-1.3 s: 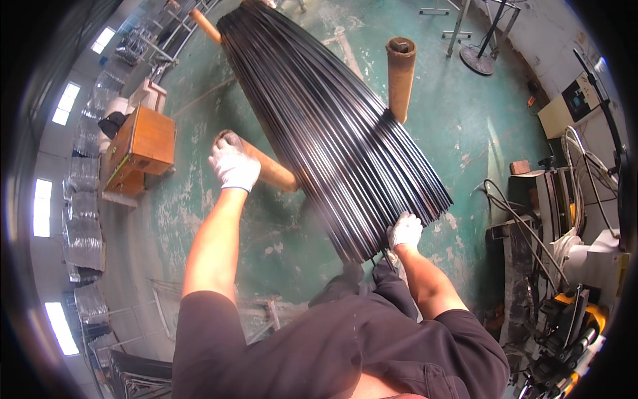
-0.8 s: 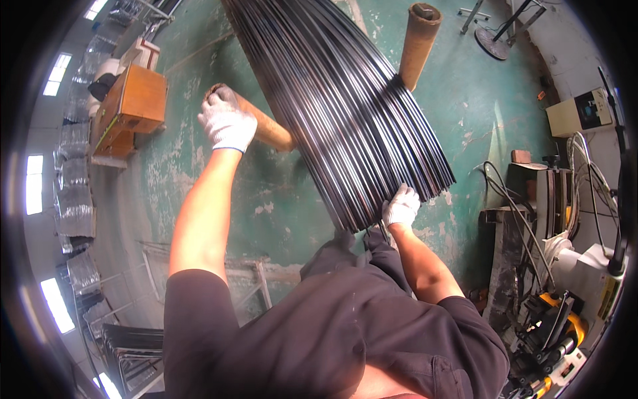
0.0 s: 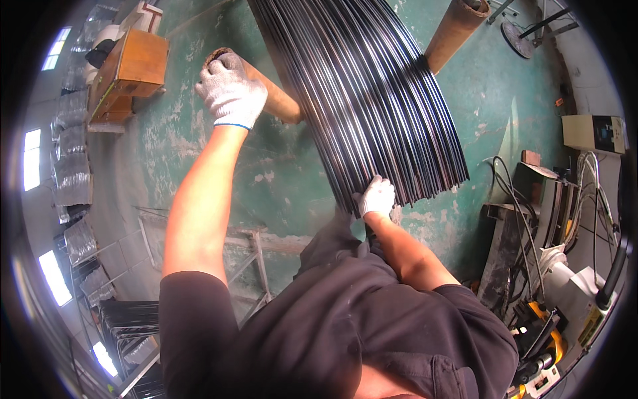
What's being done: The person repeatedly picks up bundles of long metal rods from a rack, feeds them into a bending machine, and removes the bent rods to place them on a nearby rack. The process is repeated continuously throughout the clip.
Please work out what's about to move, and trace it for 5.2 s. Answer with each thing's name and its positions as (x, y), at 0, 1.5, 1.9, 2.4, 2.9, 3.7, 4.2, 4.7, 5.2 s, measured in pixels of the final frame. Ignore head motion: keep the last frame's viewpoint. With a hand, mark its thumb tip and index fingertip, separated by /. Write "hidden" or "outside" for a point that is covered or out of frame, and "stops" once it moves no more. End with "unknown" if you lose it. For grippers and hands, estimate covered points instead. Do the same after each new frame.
bundle of long dark metal rods: hidden (338, 79) (339, 48) (363, 117) (397, 205) (491, 358) (524, 350) (525, 352) (526, 344)
left hand: (246, 78)/(225, 56) (251, 76)/(231, 54) (260, 84)/(236, 56) (371, 137)/(379, 142) (416, 217)/(417, 224) (518, 350)/(523, 344) (586, 280)/(588, 275) (585, 265)/(581, 268) (576, 265)/(572, 267)
right hand: (360, 194)/(377, 182) (376, 178)/(374, 187) (420, 228)/(427, 231) (431, 349)/(433, 348) (426, 344)/(428, 346) (477, 370)/(479, 369) (491, 379)/(493, 374) (505, 375)/(503, 372) (514, 365)/(512, 360)

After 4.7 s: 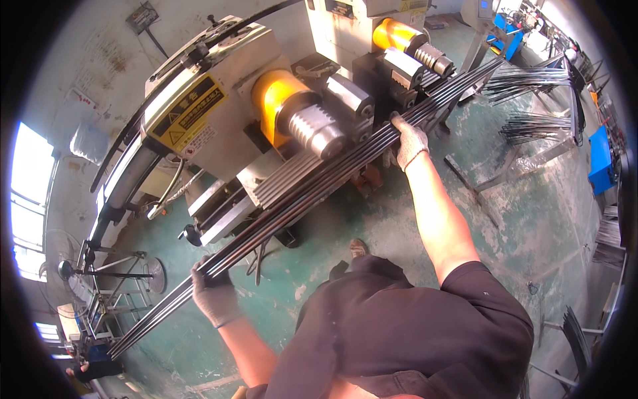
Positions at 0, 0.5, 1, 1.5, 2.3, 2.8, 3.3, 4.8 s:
bundle of long dark metal rods: (339, 172) (335, 150) (334, 149) (329, 153) (314, 164) (261, 207) (258, 217) (222, 239)
left hand: (190, 272)/(197, 264) (206, 244)/(213, 235) (188, 253)/(192, 246) (197, 245)/(205, 236) (216, 245)/(225, 230) (155, 305)/(157, 295) (134, 326)/(136, 324) (136, 322)/(137, 314)
right hand: (396, 113)/(396, 118) (374, 101)/(372, 108) (370, 114)/(371, 111) (376, 109)/(374, 113) (404, 90)/(394, 96) (396, 197)/(390, 200) (384, 231)/(378, 231) (350, 232)/(352, 239)

